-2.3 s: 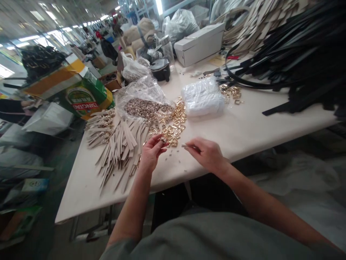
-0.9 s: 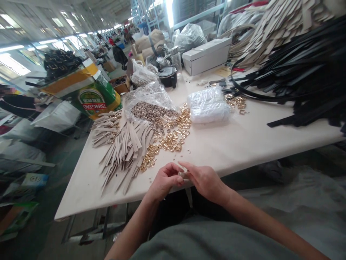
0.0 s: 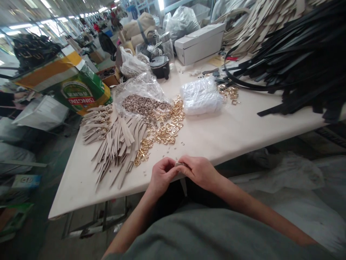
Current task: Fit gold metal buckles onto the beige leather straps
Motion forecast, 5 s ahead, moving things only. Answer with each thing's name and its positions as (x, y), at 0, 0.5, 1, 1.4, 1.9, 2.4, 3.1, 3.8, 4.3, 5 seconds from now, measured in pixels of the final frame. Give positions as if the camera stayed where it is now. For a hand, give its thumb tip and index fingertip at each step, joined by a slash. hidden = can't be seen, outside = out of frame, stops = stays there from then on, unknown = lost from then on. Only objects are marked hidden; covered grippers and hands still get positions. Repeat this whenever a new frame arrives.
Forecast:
beige leather strap: (179, 165) (187, 138) (190, 138) (187, 140) (181, 151) (182, 152) (179, 153) (182, 154) (175, 150) (175, 150)
gold metal buckle: hidden hidden (171, 139) (174, 143) (175, 147) (180, 150) (180, 154) (178, 153) (180, 152) (181, 152)
left hand: (180, 167)/(176, 169) (171, 146)/(169, 144) (172, 139)/(173, 141) (174, 142)/(174, 145) (174, 144)/(174, 150) (181, 150)/(178, 147) (181, 153)/(175, 152) (177, 150)/(171, 150) (180, 153)/(177, 152) (180, 154)/(174, 153)
right hand: (177, 166)/(180, 168) (190, 142)/(190, 148) (191, 140)/(192, 147) (188, 144)/(188, 147) (183, 154)/(182, 159) (182, 155)/(182, 159) (180, 159)/(186, 165) (182, 158)/(189, 164) (182, 156)/(183, 162) (181, 154)/(184, 160)

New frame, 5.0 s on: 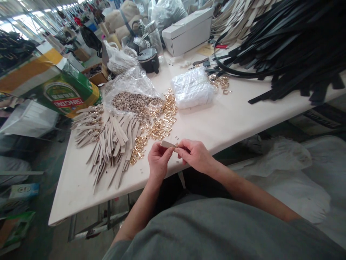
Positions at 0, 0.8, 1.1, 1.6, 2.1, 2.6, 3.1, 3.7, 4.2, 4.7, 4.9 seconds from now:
beige leather strap: (170, 145) (175, 155) (174, 140) (177, 123) (182, 116) (175, 121) (167, 124) (167, 130) (165, 129) stops
gold metal buckle: (176, 147) (173, 152) (168, 145) (176, 141) hidden hidden hidden (174, 140) stops
small beige keeper loop: hidden hidden hidden hidden hidden (155, 124) (170, 136) (171, 138) stops
left hand: (175, 148)/(169, 148) (175, 155)/(173, 154) (171, 147)/(170, 145) (177, 143)/(176, 144) (150, 125)/(152, 125) (157, 124)/(155, 128) (169, 135)/(168, 137) (171, 140)/(168, 137) (171, 142)/(169, 138) stops
right hand: (176, 148)/(180, 154) (177, 150)/(177, 153) (178, 135)/(177, 136) (172, 142)/(169, 140) (180, 130)/(181, 135) (178, 134)/(182, 141) (173, 138)/(180, 145) (174, 143)/(178, 147) stops

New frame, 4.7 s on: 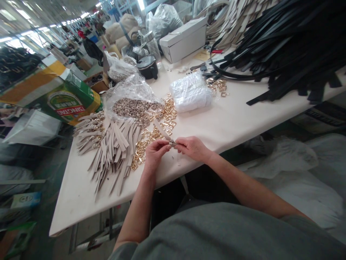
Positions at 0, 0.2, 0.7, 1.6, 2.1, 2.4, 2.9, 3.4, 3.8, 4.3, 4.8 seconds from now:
beige leather strap: (165, 134) (164, 134) (166, 134) (164, 134) (168, 136) (167, 131) (162, 138) (158, 138) (157, 140) hidden hidden
left hand: (171, 147)/(168, 143) (172, 147)/(169, 144) (170, 146)/(170, 144) (173, 146)/(173, 144) (175, 146)/(176, 143) (174, 146)/(175, 142) (168, 139)/(170, 142) (171, 142)/(172, 140) (167, 141)/(168, 140) (81, 127)/(83, 129) (124, 134)/(115, 127)
right hand: (174, 146)/(176, 150) (174, 146)/(177, 150) (175, 146)/(176, 151) (177, 144)/(174, 145) (177, 147)/(173, 145) (174, 145)/(174, 146) (176, 148)/(175, 150) (174, 144)/(175, 148) (173, 146)/(171, 145) stops

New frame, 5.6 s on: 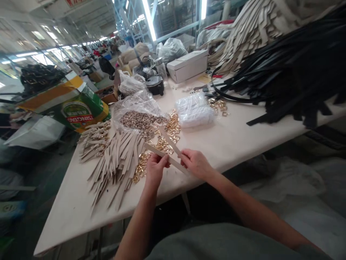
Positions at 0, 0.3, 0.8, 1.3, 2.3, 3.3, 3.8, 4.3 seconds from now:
beige leather strap: (168, 159) (167, 163) (175, 174) (190, 156) (183, 168) (178, 165) (221, 168) (220, 168)
beige leather strap: (171, 142) (199, 135) (202, 136) stops
left hand: (168, 154)/(165, 154) (163, 157)/(160, 154) (175, 166)/(175, 166) (174, 170)/(173, 175) (178, 170)/(182, 168) (174, 166)/(176, 171) (172, 158)/(172, 161) (149, 138)/(149, 138)
right hand: (179, 153)/(181, 162) (202, 138)/(200, 133) (179, 158)/(175, 154) (203, 138)/(205, 140) (180, 170)/(184, 172) (177, 168)/(177, 164) (182, 160)/(185, 164) (183, 159)/(185, 162)

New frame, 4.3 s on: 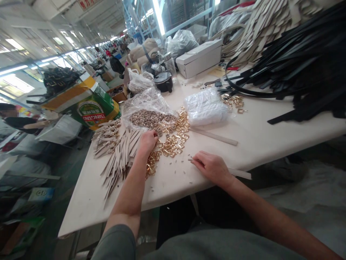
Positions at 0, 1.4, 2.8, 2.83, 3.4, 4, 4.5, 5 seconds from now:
beige leather strap: (235, 173) (225, 170) (192, 154) (192, 152) (193, 153) (193, 153) (197, 174) (186, 158)
gold metal buckle: hidden hidden hidden hidden (179, 147) (177, 150) (179, 152) (183, 156)
small beige keeper loop: (157, 135) (182, 155) hidden hidden hidden hidden hidden hidden
left hand: (158, 138)/(158, 137) (183, 155)/(181, 152) (176, 154)/(175, 155) (175, 154)/(174, 155) (178, 151)/(179, 149) (175, 153)/(176, 152) (180, 149)/(179, 149) (184, 159)/(180, 153)
right hand: (192, 160)/(195, 164) (186, 157)/(187, 159) (193, 156)/(195, 161) (193, 155)/(195, 161) (194, 155)/(196, 160) (194, 155)/(196, 161) (184, 161)/(187, 168) (186, 159)/(187, 168)

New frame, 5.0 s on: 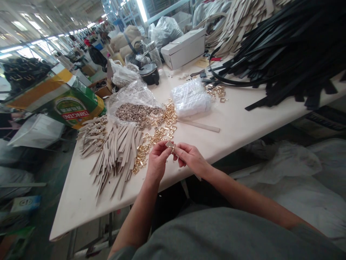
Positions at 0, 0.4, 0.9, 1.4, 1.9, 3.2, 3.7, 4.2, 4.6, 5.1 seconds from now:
beige leather strap: (173, 147) (172, 149) (174, 152) (169, 150) (173, 154) (174, 130) (174, 124) stops
gold metal buckle: (170, 145) (173, 148) (171, 151) (175, 152) (176, 153) (176, 145) hidden hidden hidden hidden
small beige keeper loop: hidden hidden hidden hidden hidden hidden hidden (156, 126) (170, 137) (171, 136)
left hand: (172, 148)/(168, 143) (173, 153)/(171, 150) (167, 149)/(168, 151) (174, 151)/(171, 152) (174, 155)/(173, 149) (177, 147)/(176, 148) (158, 134)/(158, 133) (157, 129)/(157, 130) (171, 138)/(167, 141) (169, 136)/(167, 135)
right hand: (173, 147)/(175, 156) (174, 152)/(176, 156) (177, 155)/(183, 162) (175, 155)/(178, 162) (177, 156)/(183, 162) (173, 144)/(171, 146) (180, 139)/(179, 142) (178, 140)/(181, 145) stops

